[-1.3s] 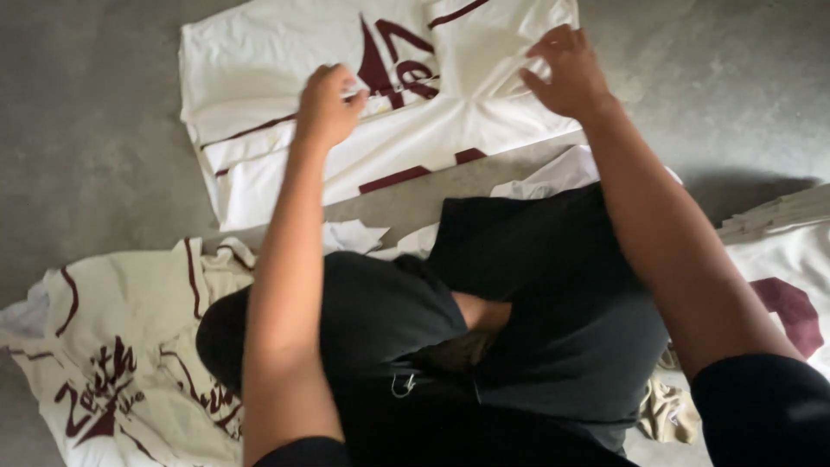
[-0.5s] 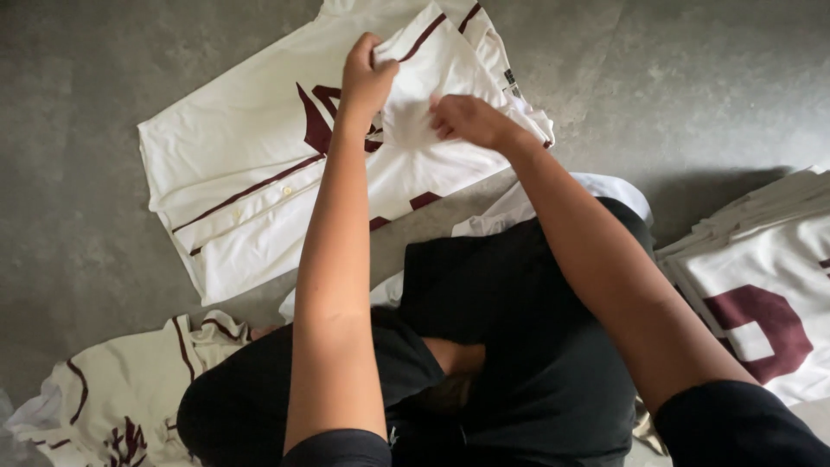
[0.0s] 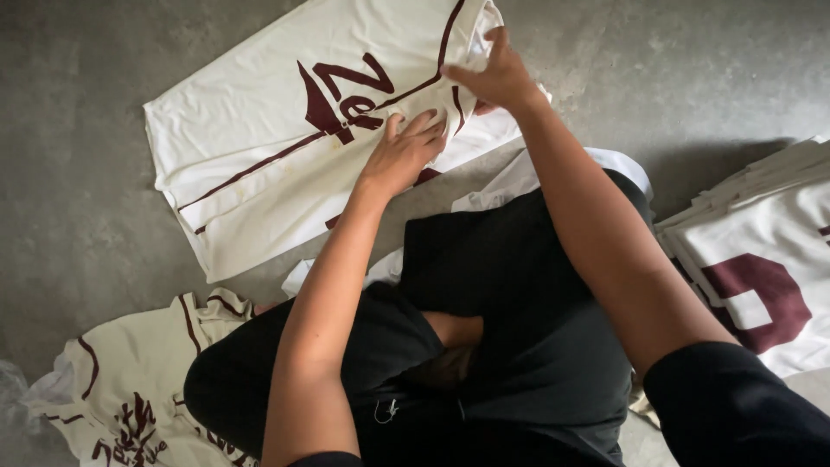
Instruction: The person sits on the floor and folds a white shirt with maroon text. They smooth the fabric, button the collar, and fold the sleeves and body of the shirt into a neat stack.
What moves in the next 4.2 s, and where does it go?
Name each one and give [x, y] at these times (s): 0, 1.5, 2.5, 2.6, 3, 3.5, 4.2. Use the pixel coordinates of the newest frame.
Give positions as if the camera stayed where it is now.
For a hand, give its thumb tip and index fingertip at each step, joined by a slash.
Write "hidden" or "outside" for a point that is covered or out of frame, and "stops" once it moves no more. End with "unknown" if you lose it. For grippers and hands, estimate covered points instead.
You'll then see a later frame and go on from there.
left hand: [403, 158]/[441, 140] [391, 114]/[395, 115] [475, 55]/[481, 53] [476, 49]/[476, 50] [447, 77]/[436, 89] [427, 156]/[422, 163] [425, 158]/[405, 145]
right hand: [445, 71]/[481, 44] [481, 59]/[478, 50] [494, 113]/[524, 107] [496, 115]/[520, 112] [505, 117]/[520, 126] [514, 121]/[532, 126] [512, 117]/[533, 132]

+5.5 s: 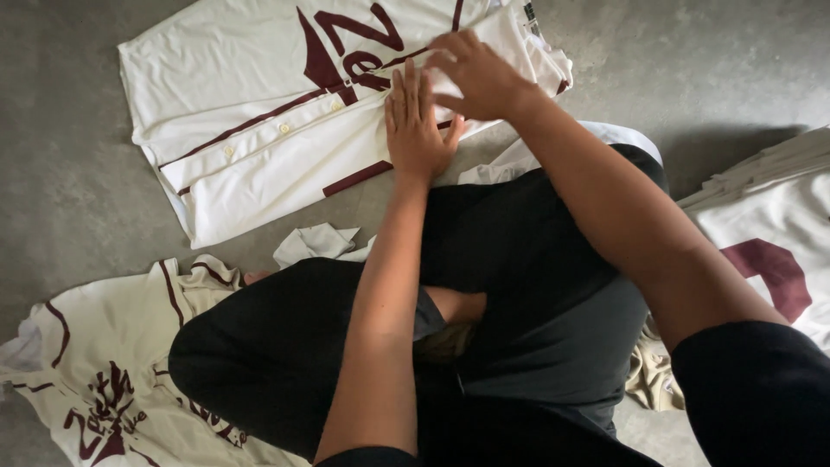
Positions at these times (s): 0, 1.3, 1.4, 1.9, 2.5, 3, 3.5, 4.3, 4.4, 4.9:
white baseball jersey with maroon lettering: [340, 88] [322, 105] [321, 103] [321, 108] [324, 112] [328, 108] [326, 107] [323, 116] [325, 118] [331, 114]
left hand: [463, 113]/[422, 69] [222, 241]/[211, 197] [223, 240]/[211, 195] [225, 231]/[208, 191] [252, 242]/[239, 223] [269, 242]/[257, 239] [277, 242]/[252, 230] [280, 250]/[246, 231] [282, 253]/[249, 237] [226, 212]/[209, 198]
right hand: [433, 98]/[431, 70] [422, 93]/[444, 31] [425, 93]/[445, 33] [441, 89]/[451, 31] [494, 134]/[498, 101] [483, 155]/[478, 137] [487, 149]/[469, 136] [478, 151]/[468, 128] [478, 150]/[471, 133] [469, 129]/[468, 125]

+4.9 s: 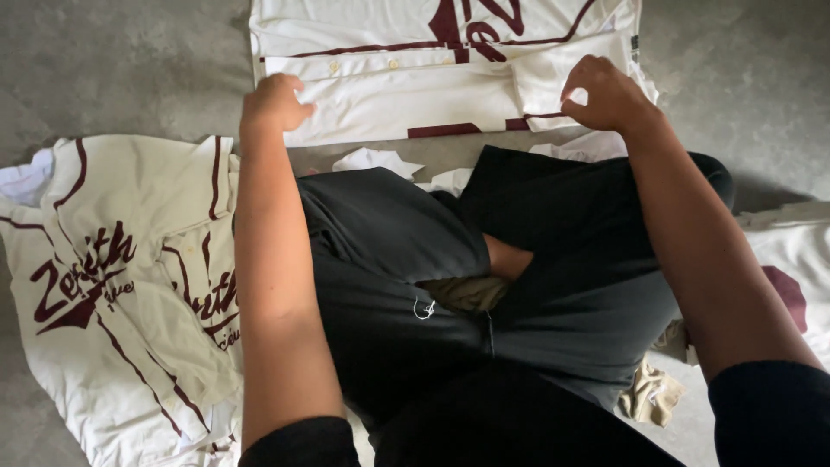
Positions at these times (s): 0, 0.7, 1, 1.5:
left hand: [315, 106]/[300, 90] [281, 87]/[297, 92] [277, 86]/[293, 88] [293, 62]/[286, 66]
right hand: [565, 103]/[564, 101] [562, 83]/[553, 58] [564, 82]/[555, 57] [559, 68]/[556, 51]

